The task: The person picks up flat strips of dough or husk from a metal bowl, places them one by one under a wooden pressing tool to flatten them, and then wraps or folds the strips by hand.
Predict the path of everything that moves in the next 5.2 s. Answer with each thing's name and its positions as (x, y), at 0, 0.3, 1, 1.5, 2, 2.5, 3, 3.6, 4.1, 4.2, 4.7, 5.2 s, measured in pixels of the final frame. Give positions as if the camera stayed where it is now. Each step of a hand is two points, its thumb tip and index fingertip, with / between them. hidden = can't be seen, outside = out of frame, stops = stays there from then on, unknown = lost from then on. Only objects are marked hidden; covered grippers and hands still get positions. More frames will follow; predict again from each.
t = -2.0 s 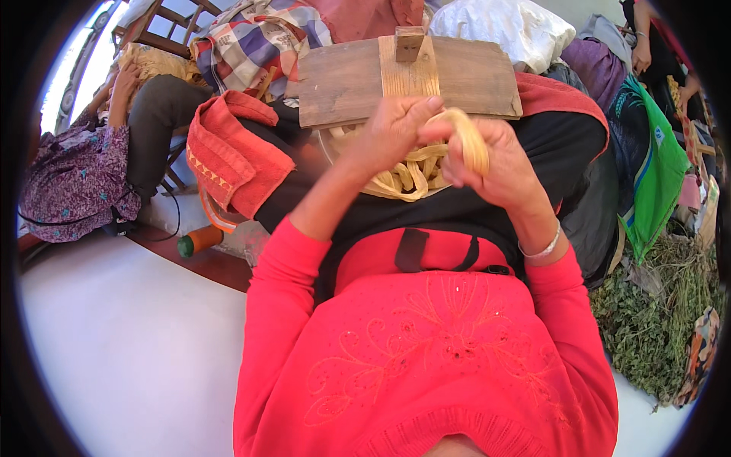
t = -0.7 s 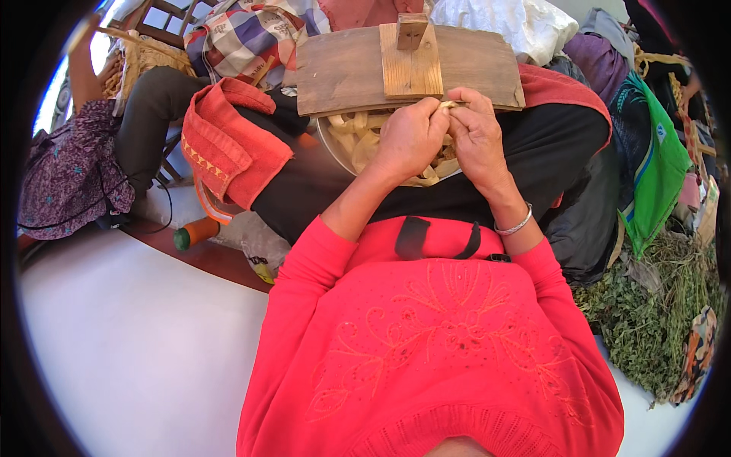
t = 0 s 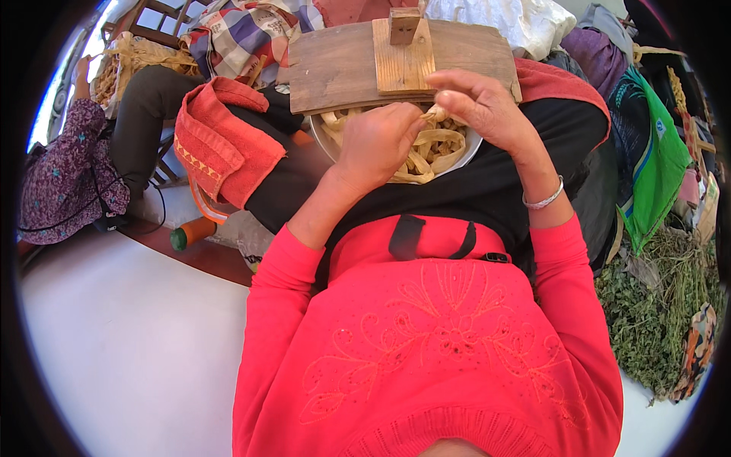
long pale yellow strip: (429, 115) (424, 98) (383, 82) (444, 117) (451, 86) (446, 120) (438, 103) (419, 120) (406, 68) (404, 69) (415, 91) (449, 132)
left hand: (420, 123)/(417, 118) (410, 93)/(410, 110) (369, 76)/(365, 79) (418, 116)/(421, 130) (456, 106)/(462, 105) (432, 126)/(439, 104) (435, 103)/(435, 98) (415, 124)/(411, 118) (388, 62)/(389, 65) (387, 60)/(388, 63) (412, 88)/(415, 98) (420, 86)/(433, 118)
right hand: (439, 98)/(432, 86) (444, 90)/(439, 89) (445, 79)/(444, 74) (463, 79)/(477, 89) (451, 84)/(442, 72) (438, 113)/(433, 132) (439, 114)/(438, 107) (426, 117)/(419, 117) (428, 62)/(426, 63) (425, 63)/(425, 62) (422, 88)/(429, 89) (446, 125)/(415, 131)

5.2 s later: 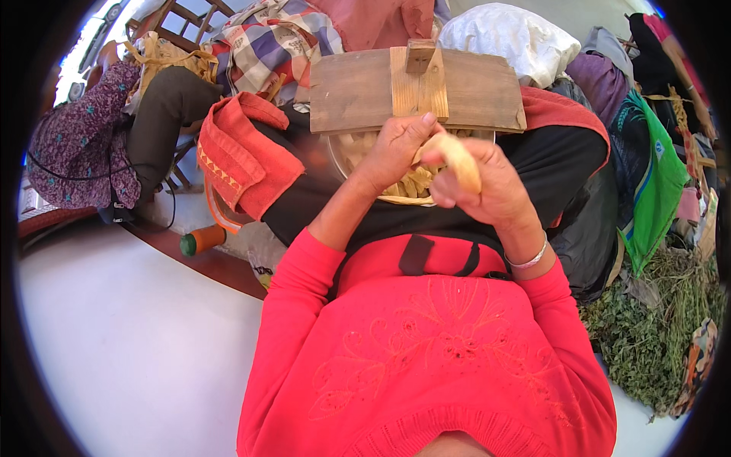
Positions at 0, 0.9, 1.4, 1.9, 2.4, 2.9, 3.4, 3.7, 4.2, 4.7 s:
long pale yellow strip: (457, 158) (444, 142) (443, 148) (444, 135) (448, 146) (443, 138) (432, 114) (423, 95) (438, 111) (477, 157)
left hand: (432, 114)/(442, 144) (428, 150)/(436, 134) (425, 157)/(437, 140) (441, 141)/(431, 137) (431, 153)/(441, 164) (432, 143)/(430, 137) (412, 112)/(417, 112) (400, 91)/(403, 92) (449, 124)/(452, 130) (447, 121)/(459, 143)
right hand: (454, 151)/(426, 156) (440, 139)/(435, 153) (441, 148)/(427, 149) (443, 146)/(442, 147) (465, 117)/(459, 111) (451, 132)/(449, 138) (461, 112)/(459, 119) (451, 98)/(452, 104) (442, 114)/(447, 103) (459, 148)/(437, 149)

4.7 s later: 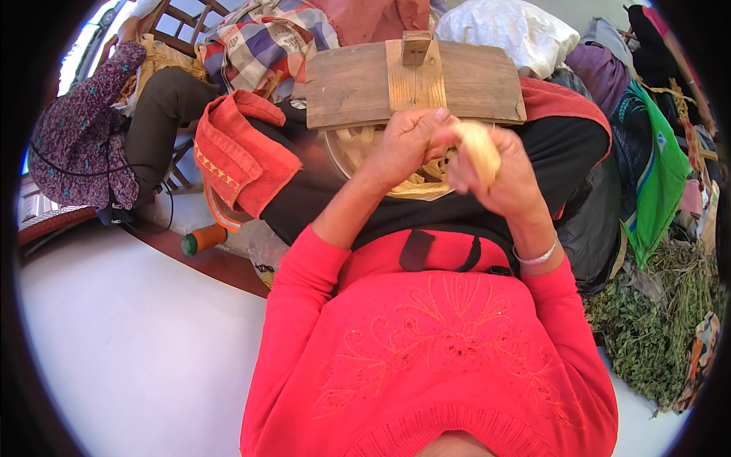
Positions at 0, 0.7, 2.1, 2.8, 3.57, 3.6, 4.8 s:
long pale yellow strip: (477, 149) (453, 131) (443, 128) (438, 120) (395, 89) (394, 89) (449, 109)
left hand: (446, 112)/(459, 134) (435, 139)/(437, 130) (432, 142)/(433, 130) (426, 120)/(424, 117) (388, 78)/(384, 81) (384, 80)/(381, 84) (447, 131)/(446, 138)
right hand: (458, 140)/(436, 140) (452, 131)/(455, 135) (454, 121)/(449, 124) (449, 111)/(447, 112) (452, 93)/(450, 86) (457, 96)/(455, 88) (450, 110)/(450, 102)

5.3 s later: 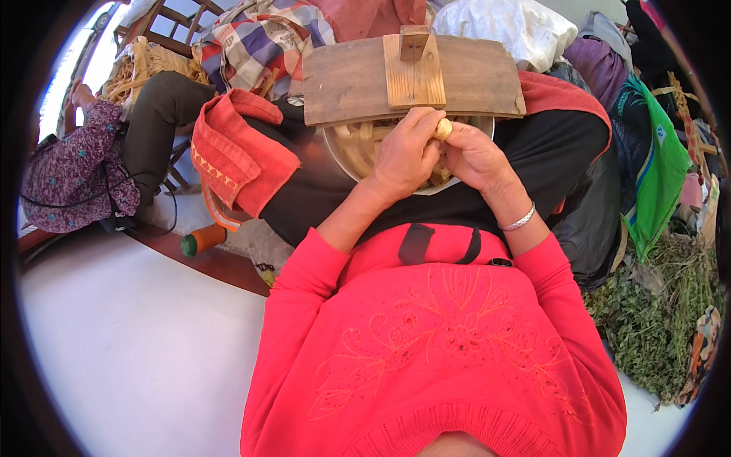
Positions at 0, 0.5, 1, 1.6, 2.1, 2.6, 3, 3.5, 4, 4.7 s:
long pale yellow strip: (442, 129) (446, 120) (432, 125) (412, 80) (417, 111) (478, 114) (450, 126) (447, 125) (444, 130) (418, 84)
left hand: (439, 140)/(443, 112) (433, 128)/(441, 139) (427, 129)/(424, 124) (391, 79)/(393, 79) (420, 102)/(422, 109) (449, 128)/(468, 121) (440, 139)/(441, 133) (454, 136)/(450, 110) (428, 144)/(439, 162) (399, 82)/(405, 83)
right hand: (443, 126)/(426, 127) (457, 106)/(454, 103) (440, 119)/(431, 118) (436, 77)/(432, 78) (423, 95)/(428, 97) (462, 109)/(441, 103) (450, 123)/(448, 117) (444, 125)/(435, 124) (464, 98)/(459, 94) (443, 79)/(435, 78)

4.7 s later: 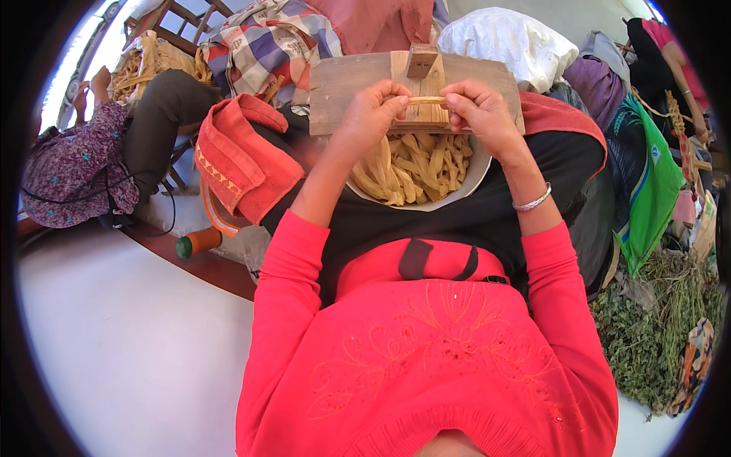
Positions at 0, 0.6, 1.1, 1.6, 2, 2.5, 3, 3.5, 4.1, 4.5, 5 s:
long pale yellow strip: (424, 101) (425, 118) (447, 204) (525, 142) (453, 133) (444, 138) (433, 138) (431, 119) (388, 101) (449, 168) (507, 258)
left hand: (406, 97)/(411, 98) (417, 117)/(410, 117) (454, 137)/(447, 151) (505, 188)/(524, 132) (440, 144)/(442, 137) (444, 143)/(443, 129) (419, 148)/(416, 142) (411, 121)/(418, 121) (380, 99)/(374, 97) (424, 171)/(423, 185) (514, 159)/(507, 173)
right hand: (449, 97)/(440, 95) (445, 111)/(448, 110) (440, 208)/(435, 218) (506, 131)/(508, 103) (451, 131)/(453, 139) (442, 148)/(437, 146) (478, 99)/(464, 100) (464, 116)/(475, 127) (470, 117)/(472, 105) (467, 125)/(479, 138) (507, 332)/(474, 318)

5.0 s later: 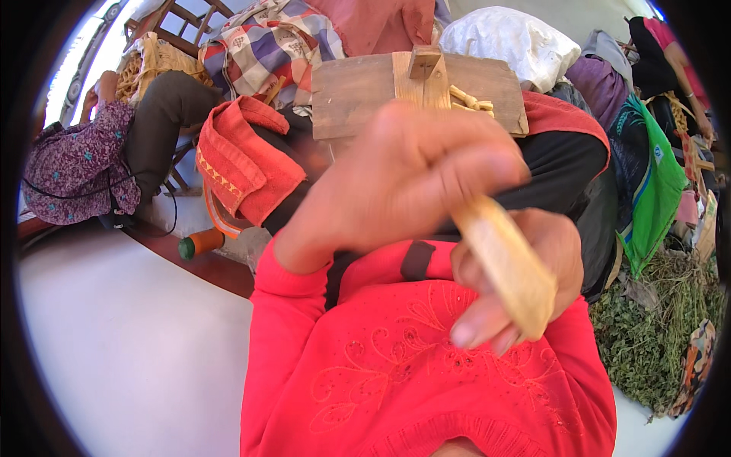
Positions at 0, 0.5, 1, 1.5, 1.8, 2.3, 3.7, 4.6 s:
long pale yellow strip: (505, 260) (455, 125) (455, 145) (448, 130) (435, 146) (442, 137) (424, 107) (418, 150)
left hand: (510, 160)/(505, 173) (451, 142)/(457, 130) (447, 151)/(452, 130) (440, 125)/(439, 131) (421, 160)/(420, 161) (431, 142)/(425, 139) (407, 105)/(411, 103) (408, 151)/(409, 153)
right hand: (506, 336)/(471, 322) (457, 124)/(452, 114) (450, 137)/(435, 140) (455, 136)/(453, 136) (465, 115)/(465, 102) (446, 146)/(441, 139) (448, 101)/(445, 101) (465, 132)/(467, 126)

